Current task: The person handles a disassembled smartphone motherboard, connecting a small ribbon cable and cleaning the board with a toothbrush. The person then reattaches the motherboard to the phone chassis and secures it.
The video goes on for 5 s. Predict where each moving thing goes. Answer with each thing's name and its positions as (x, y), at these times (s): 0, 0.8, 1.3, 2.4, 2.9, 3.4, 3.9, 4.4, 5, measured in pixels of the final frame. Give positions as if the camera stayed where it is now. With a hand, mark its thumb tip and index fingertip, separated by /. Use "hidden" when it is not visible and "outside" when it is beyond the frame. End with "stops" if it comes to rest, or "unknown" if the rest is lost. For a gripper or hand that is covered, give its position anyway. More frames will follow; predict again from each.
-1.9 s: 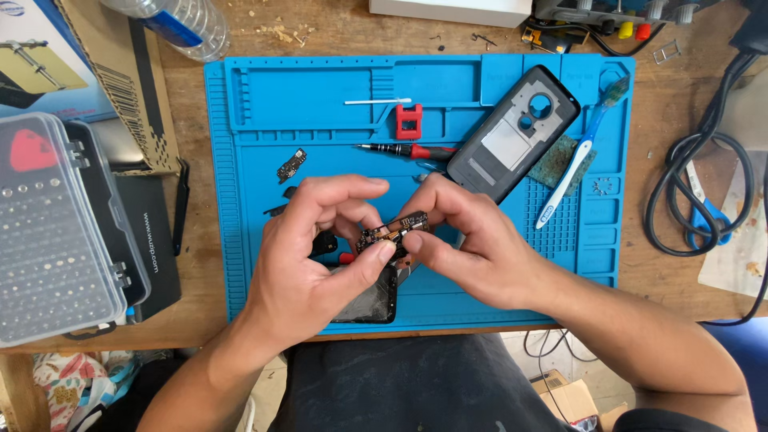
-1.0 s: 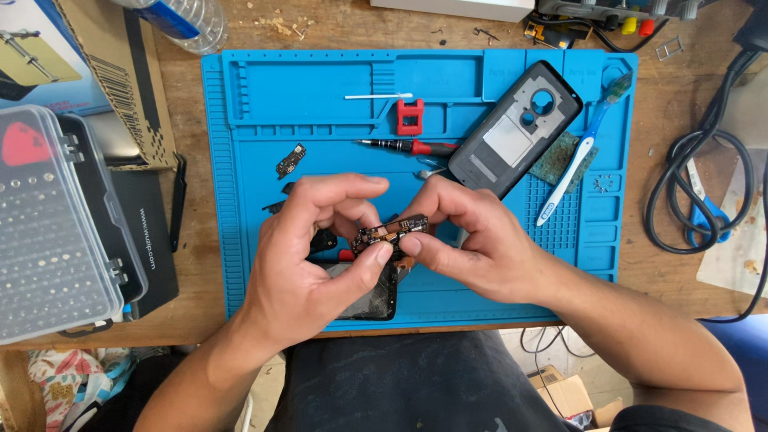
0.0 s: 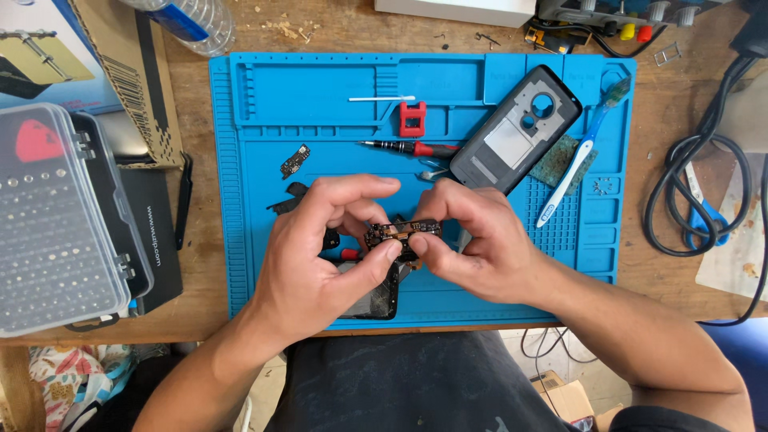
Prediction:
smartphone motherboard: (402, 234) (392, 248) (417, 246) (406, 274) (406, 272) (408, 270) (381, 237) (276, 228) (241, 242)
left hand: (395, 246)/(388, 186) (372, 247)/(375, 181) (402, 301)/(374, 194) (397, 324)/(369, 195) (407, 321)/(375, 193) (409, 317)/(378, 193) (381, 294)/(329, 185) (291, 264)/(210, 199) (266, 279)/(173, 219)
right hand: (413, 236)/(427, 236) (390, 300)/(400, 204) (425, 313)/(436, 191) (443, 292)/(423, 250) (438, 268)/(425, 255) (430, 257)/(428, 253) (420, 260)/(430, 204) (354, 250)/(361, 232) (339, 212)/(347, 190)

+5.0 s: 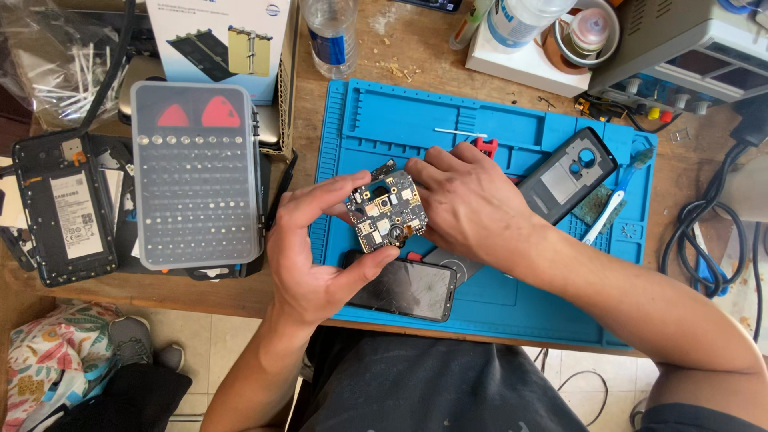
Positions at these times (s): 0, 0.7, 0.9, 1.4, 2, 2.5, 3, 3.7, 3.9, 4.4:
smartphone motherboard: (386, 211) (392, 214) (393, 217) (394, 214) (397, 214) (396, 215) (395, 215) (393, 219) (395, 223) (417, 236)
left hand: (394, 246)/(343, 184) (400, 249)/(353, 185) (401, 251)/(356, 187) (402, 249)/(357, 189) (404, 248)/(358, 190) (406, 248)/(357, 191) (403, 247)/(354, 187) (402, 256)/(352, 192) (403, 262)/(355, 191) (427, 275)/(392, 206)
right hand: (416, 218)/(428, 200) (417, 233)/(430, 213) (423, 240)/(442, 223) (411, 244)/(426, 221) (406, 251)/(429, 218) (396, 246)/(417, 208) (391, 223)/(406, 213) (392, 234)/(414, 218) (446, 237)/(454, 231) (468, 260)/(482, 260)

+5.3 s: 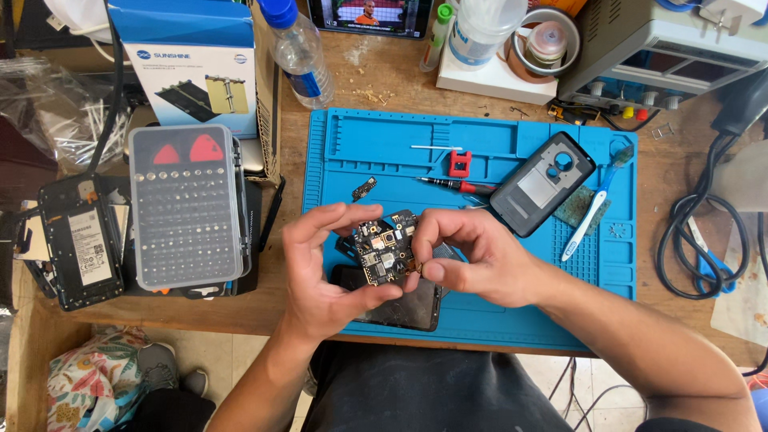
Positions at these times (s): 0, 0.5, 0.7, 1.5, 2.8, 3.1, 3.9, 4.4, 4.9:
smartphone motherboard: (386, 248) (369, 232) (377, 241) (390, 242) (378, 248) (379, 236) (378, 258) (374, 265) (374, 271)
small ribbon cable component: (419, 268) (419, 264) (420, 270) (399, 268) (403, 251) (403, 248) (402, 263) (406, 266) (407, 269)
left hand: (398, 296)/(340, 213) (389, 248)/(336, 225) (402, 267)/(356, 223) (410, 260)/(397, 224) (417, 282)/(357, 195) (384, 259)/(379, 208) (384, 256)/(392, 248) (399, 266)/(405, 250) (402, 269)/(402, 263)
right hand: (421, 269)/(425, 268) (427, 260)/(431, 266) (424, 271)/(429, 274) (407, 276)/(415, 270) (408, 249)/(414, 253) (407, 247)/(413, 250) (402, 266)/(406, 268) (410, 268)/(408, 268) (410, 269)/(411, 275)

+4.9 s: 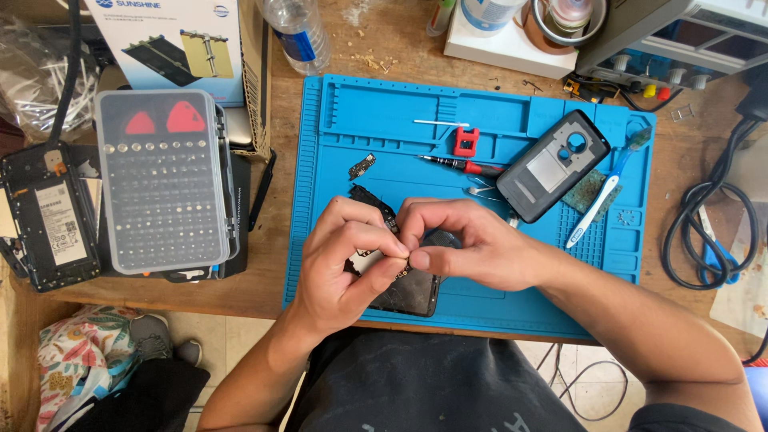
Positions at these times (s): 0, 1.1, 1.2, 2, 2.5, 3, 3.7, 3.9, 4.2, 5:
smartphone motherboard: (371, 258) (374, 263) (374, 264) (371, 262) (377, 251) (377, 249) (380, 237) (381, 238) (380, 240) (371, 236)
small ribbon cable component: (407, 256) (397, 248) (398, 249) (397, 249) (393, 253) (398, 241) stops
left hand: (401, 257)/(401, 250) (392, 247)/(392, 241) (391, 247)/(394, 239) (391, 247)/(389, 236) (379, 260)/(367, 238) (385, 242)/(378, 191) (383, 231)/(376, 181) (385, 246)/(372, 181) (385, 248)/(374, 182) (374, 228)/(379, 199)
right hand: (410, 255)/(410, 261) (407, 251)/(401, 250) (404, 254)/(401, 250) (397, 250)/(397, 249) (401, 259)/(404, 245) (401, 245)/(406, 233) (405, 238)/(410, 228) (408, 237)/(413, 225) (410, 242)/(413, 227) (404, 237)/(402, 223)

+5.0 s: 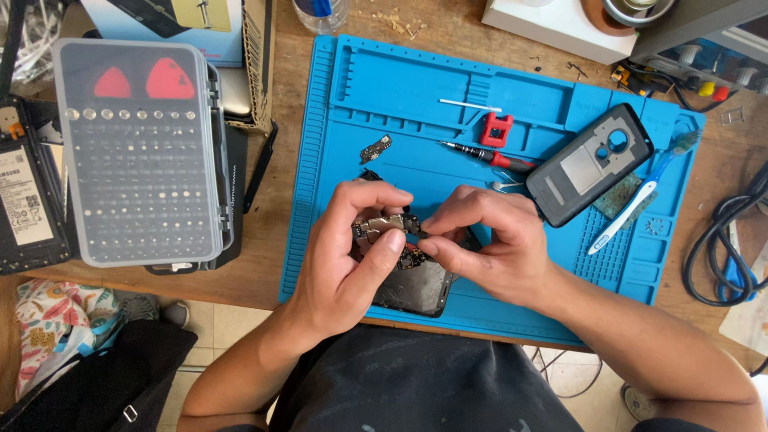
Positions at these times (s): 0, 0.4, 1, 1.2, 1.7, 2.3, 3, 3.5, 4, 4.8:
left hand: (394, 230)/(401, 195) (400, 232)/(402, 200) (394, 232)/(397, 201) (393, 234)/(397, 198) (390, 234)/(388, 188) (402, 242)/(391, 195) (406, 242)/(398, 191) (407, 245)/(399, 193) (407, 247)/(399, 198) (397, 245)/(386, 208)
right hand: (424, 239)/(425, 224) (412, 244)/(409, 234) (413, 243)/(409, 241) (413, 244)/(411, 241) (413, 244)/(411, 240) (418, 247)/(413, 242) (419, 247)/(421, 247) (421, 248)/(424, 252) (420, 250)/(423, 255) (404, 269)/(411, 263)

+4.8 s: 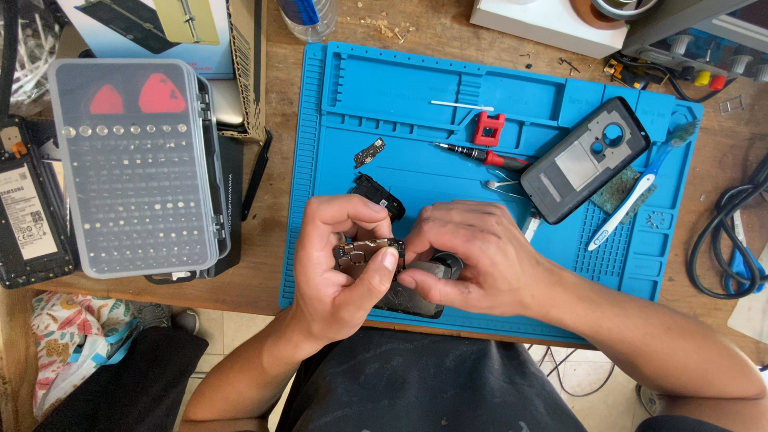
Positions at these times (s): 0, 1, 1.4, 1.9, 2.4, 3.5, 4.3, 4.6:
smartphone motherboard: (370, 252) (386, 242) (402, 236) (406, 239) (406, 236) (408, 274) (417, 276) (418, 272)
left hand: (388, 248)/(376, 212) (377, 233)/(377, 229) (378, 235)/(375, 230) (382, 237)/(381, 236) (395, 244)/(384, 228) (388, 286)/(399, 300) (400, 279)/(395, 296) (393, 303)/(384, 271)
right hand: (396, 271)/(403, 265) (417, 242)/(416, 248) (427, 227)/(434, 236) (430, 236)/(437, 240) (433, 228)/(439, 240) (471, 280)/(434, 283) (439, 277)/(430, 280) (452, 292)/(434, 261)

